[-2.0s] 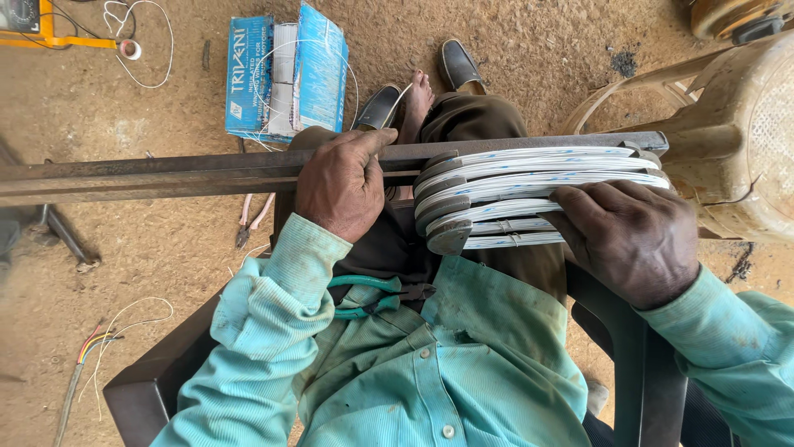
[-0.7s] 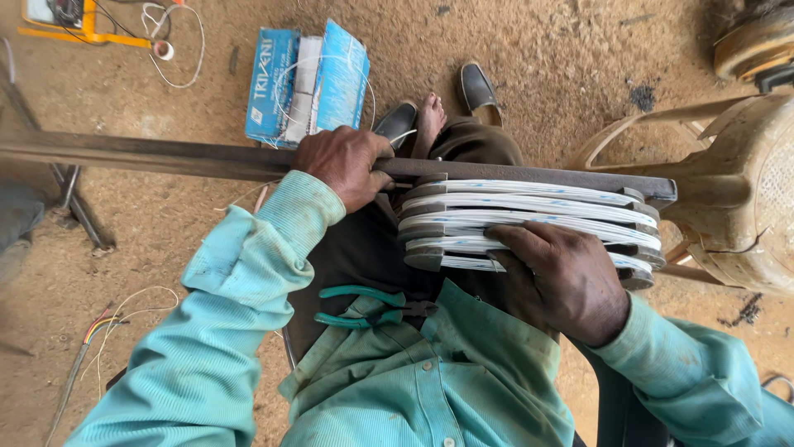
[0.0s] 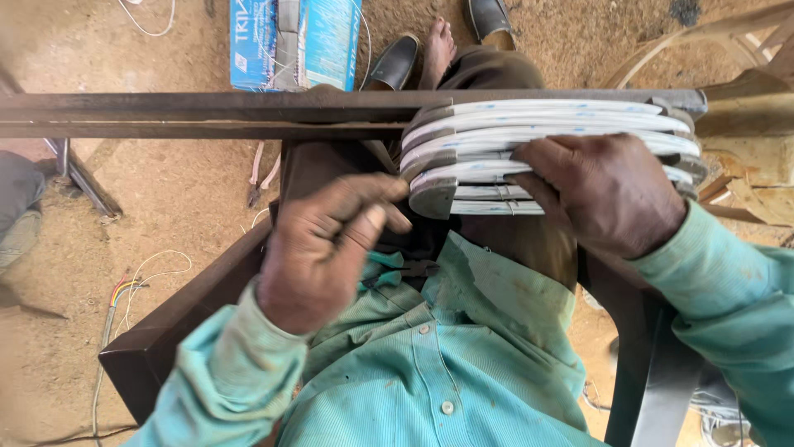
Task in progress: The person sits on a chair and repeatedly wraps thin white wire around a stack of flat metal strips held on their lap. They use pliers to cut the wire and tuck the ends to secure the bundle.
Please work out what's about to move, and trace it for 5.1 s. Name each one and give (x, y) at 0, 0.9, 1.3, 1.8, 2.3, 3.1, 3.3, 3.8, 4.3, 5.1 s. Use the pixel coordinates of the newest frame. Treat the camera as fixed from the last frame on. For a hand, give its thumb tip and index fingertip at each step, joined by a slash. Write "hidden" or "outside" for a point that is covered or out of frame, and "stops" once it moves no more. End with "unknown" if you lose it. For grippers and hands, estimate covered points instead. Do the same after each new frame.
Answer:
long metal winding frame with white wire coils: (469, 122) (470, 117) (473, 116) (474, 113) (465, 113) (460, 115) (461, 111) (464, 105) (459, 108) (455, 114)
thin white tie wire: hidden (488, 215) (490, 217) (505, 195) (518, 183) (451, 214) (421, 217) (411, 170) (407, 185) (414, 208)
left hand: (376, 212)/(401, 191) (484, 229)/(497, 227) (488, 229)/(498, 227) (510, 201)/(520, 197) (526, 204)/(531, 183) (488, 209)/(496, 186) (493, 210)/(492, 211) (515, 158)/(491, 168) (499, 175)/(495, 179) (496, 204)/(496, 201)
right hand: (521, 189)/(522, 162) (540, 181)/(527, 156) (541, 176)/(525, 154) (551, 167)/(538, 149) (544, 165)/(543, 153) (543, 184)/(526, 153) (537, 182)/(523, 151) (532, 169)/(535, 139) (541, 172)/(526, 144) (539, 175)/(531, 149)

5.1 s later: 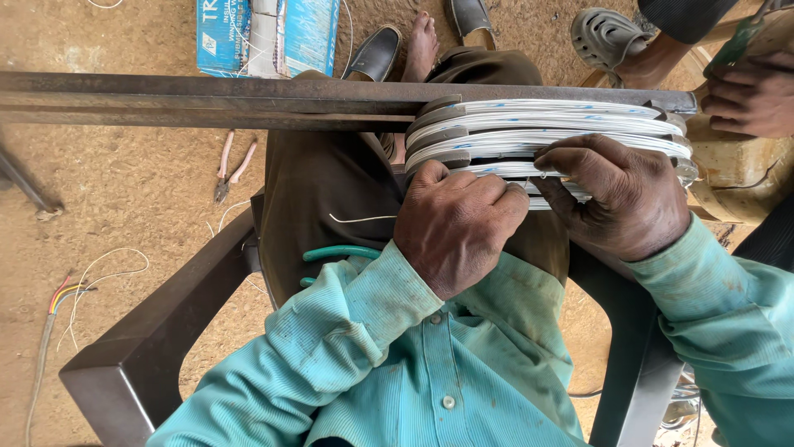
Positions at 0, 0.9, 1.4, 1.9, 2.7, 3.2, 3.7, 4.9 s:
green-handled cutting pliers: (350, 256) (350, 256) (350, 256) (350, 256) (350, 256) (350, 256) (350, 256) (390, 264)
thin white tie wire: (428, 209) (429, 208) (424, 206) (425, 205) (425, 204) (423, 204) (410, 202) (426, 139)
left hand: (511, 208)/(510, 205) (508, 204)/(504, 213) (510, 201)/(501, 207) (507, 205)/(508, 200) (506, 204)/(511, 196) (505, 206)/(509, 198) (507, 202)/(495, 211) (387, 281)/(392, 239)
right hand: (548, 183)/(546, 157) (551, 185)/(541, 155) (543, 187)/(532, 148) (543, 181)/(529, 149) (541, 175)/(536, 159) (545, 181)/(544, 156) (543, 184)/(548, 164) (520, 179)/(533, 141)

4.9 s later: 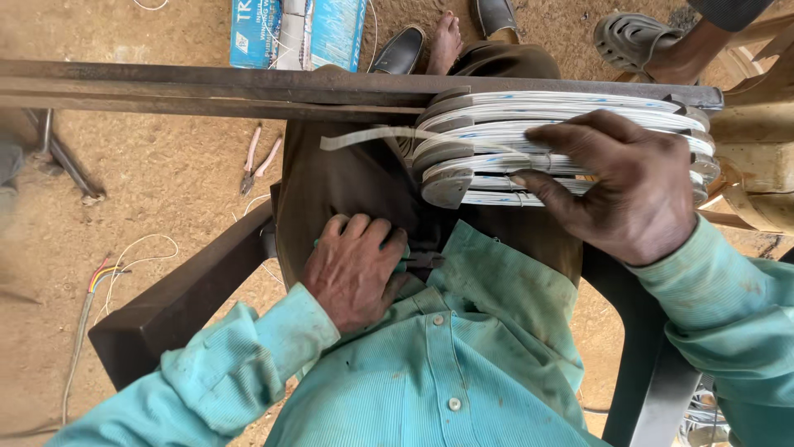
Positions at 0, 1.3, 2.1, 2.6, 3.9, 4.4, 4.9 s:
green-handled cutting pliers: (397, 261) (406, 191) (468, 129) (472, 134) (403, 242) (326, 252) (326, 252)
thin white tie wire: (428, 135) (494, 40) (493, 40) (488, 39) (626, 74) (465, 117) (381, 144)
left hand: (393, 278)/(399, 236) (406, 216)/(389, 206) (432, 120)/(444, 82) (434, 122)/(429, 104) (403, 243)/(364, 238) (505, 199)/(523, 162) (446, 163)/(446, 160)
right hand: (525, 175)/(538, 135) (549, 155)/(549, 144) (549, 149)/(547, 141) (548, 152)/(543, 143) (567, 153)/(554, 140) (551, 154)/(545, 142) (542, 163)/(538, 148)

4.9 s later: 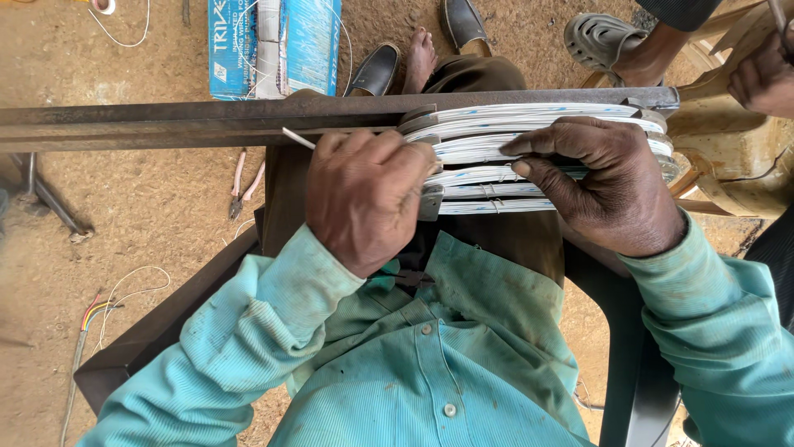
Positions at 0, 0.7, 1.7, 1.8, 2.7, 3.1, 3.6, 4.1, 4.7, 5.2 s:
thin white tie wire: (366, 155) (440, 209) (438, 210) (439, 210) (435, 210) (439, 206) (419, 195) (422, 192) (438, 126) (423, 140)
left hand: (428, 172)/(428, 169) (434, 213)/(429, 209) (431, 214)/(430, 206) (433, 215)/(429, 206) (432, 212)/(428, 206) (436, 208)/(429, 203) (437, 200)/(434, 194) (452, 200)/(441, 211) (512, 150)/(483, 171) (475, 162)/(469, 174)
right hand: (520, 169)/(515, 155) (498, 193)/(480, 170) (464, 187)/(466, 158) (467, 187)/(471, 158) (517, 180)/(508, 148) (529, 190)/(515, 141) (531, 184)/(492, 147) (521, 186)/(495, 154) (530, 172)/(516, 137) (519, 172)/(509, 148)

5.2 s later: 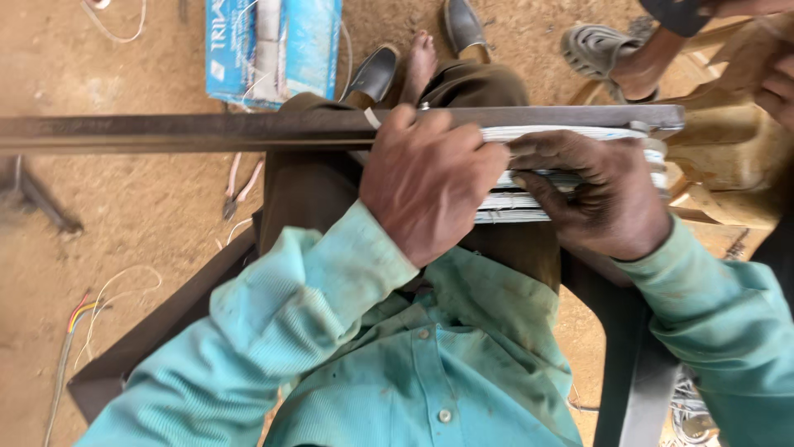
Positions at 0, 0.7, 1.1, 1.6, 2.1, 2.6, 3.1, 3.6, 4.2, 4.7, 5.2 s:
long metal winding frame with white wire coils: (465, 138) (443, 135) (456, 133) (422, 148) (433, 150) (450, 142) (468, 115) (465, 123) (464, 122) (462, 124) (458, 132)
green-handled cutting pliers: (317, 266) (317, 266) (317, 266) (317, 266) (317, 266) (317, 266) (317, 266) (317, 266) (317, 266) (317, 266) (390, 265)
thin white tie wire: (428, 145) (413, 186) (459, 172) hidden hidden hidden (508, 148) (503, 154) (497, 138) (488, 138) (456, 119)
left hand: (480, 168)/(474, 180) (449, 202)/(441, 213) (464, 168)/(447, 166) (459, 210)/(454, 214) (491, 240)/(471, 238) (472, 222)/(457, 224) (492, 150)/(482, 164) (493, 155)/(476, 174) (494, 141)/(482, 129) (492, 142)/(478, 118) (363, 278)/(387, 246)
right hand: (523, 178)/(514, 154) (490, 176)/(492, 163) (497, 186)/(499, 177) (523, 179)/(516, 163) (539, 173)/(533, 163) (535, 185)/(525, 169) (530, 165)/(528, 147) (528, 169)/(527, 154) (520, 173)/(521, 144) (511, 176)/(516, 152) (519, 174)/(518, 146)

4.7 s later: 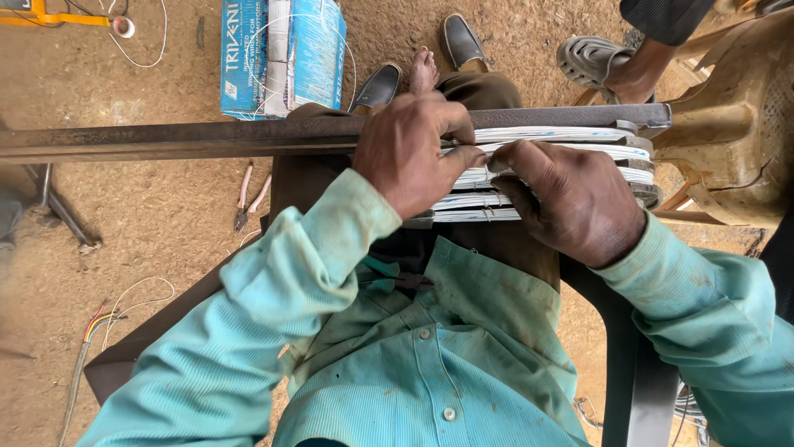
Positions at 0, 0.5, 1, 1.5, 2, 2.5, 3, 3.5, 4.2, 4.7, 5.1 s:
green-handled cutting pliers: (386, 273) (385, 278) (366, 266) (372, 220) (390, 194) (405, 178) (415, 176) (419, 173) stops
thin white tie wire: (475, 151) (443, 135) (445, 141) (444, 146) (432, 148) (439, 134) (441, 135) (441, 133) stops
left hand: (480, 155)/(465, 133) (360, 292)/(382, 259) (364, 285)/(358, 257) (380, 260)/(389, 234) (364, 200)/(362, 199) (377, 181)/(381, 161) (387, 177)/(396, 142) (393, 175)/(400, 139) (397, 174)/(402, 138) stops
right hand: (499, 188)/(502, 164) (507, 186)/(504, 159) (507, 188)/(505, 164) (509, 199)/(507, 173) (481, 174)/(473, 150) (487, 164)/(472, 157) (487, 165)/(474, 156) stops

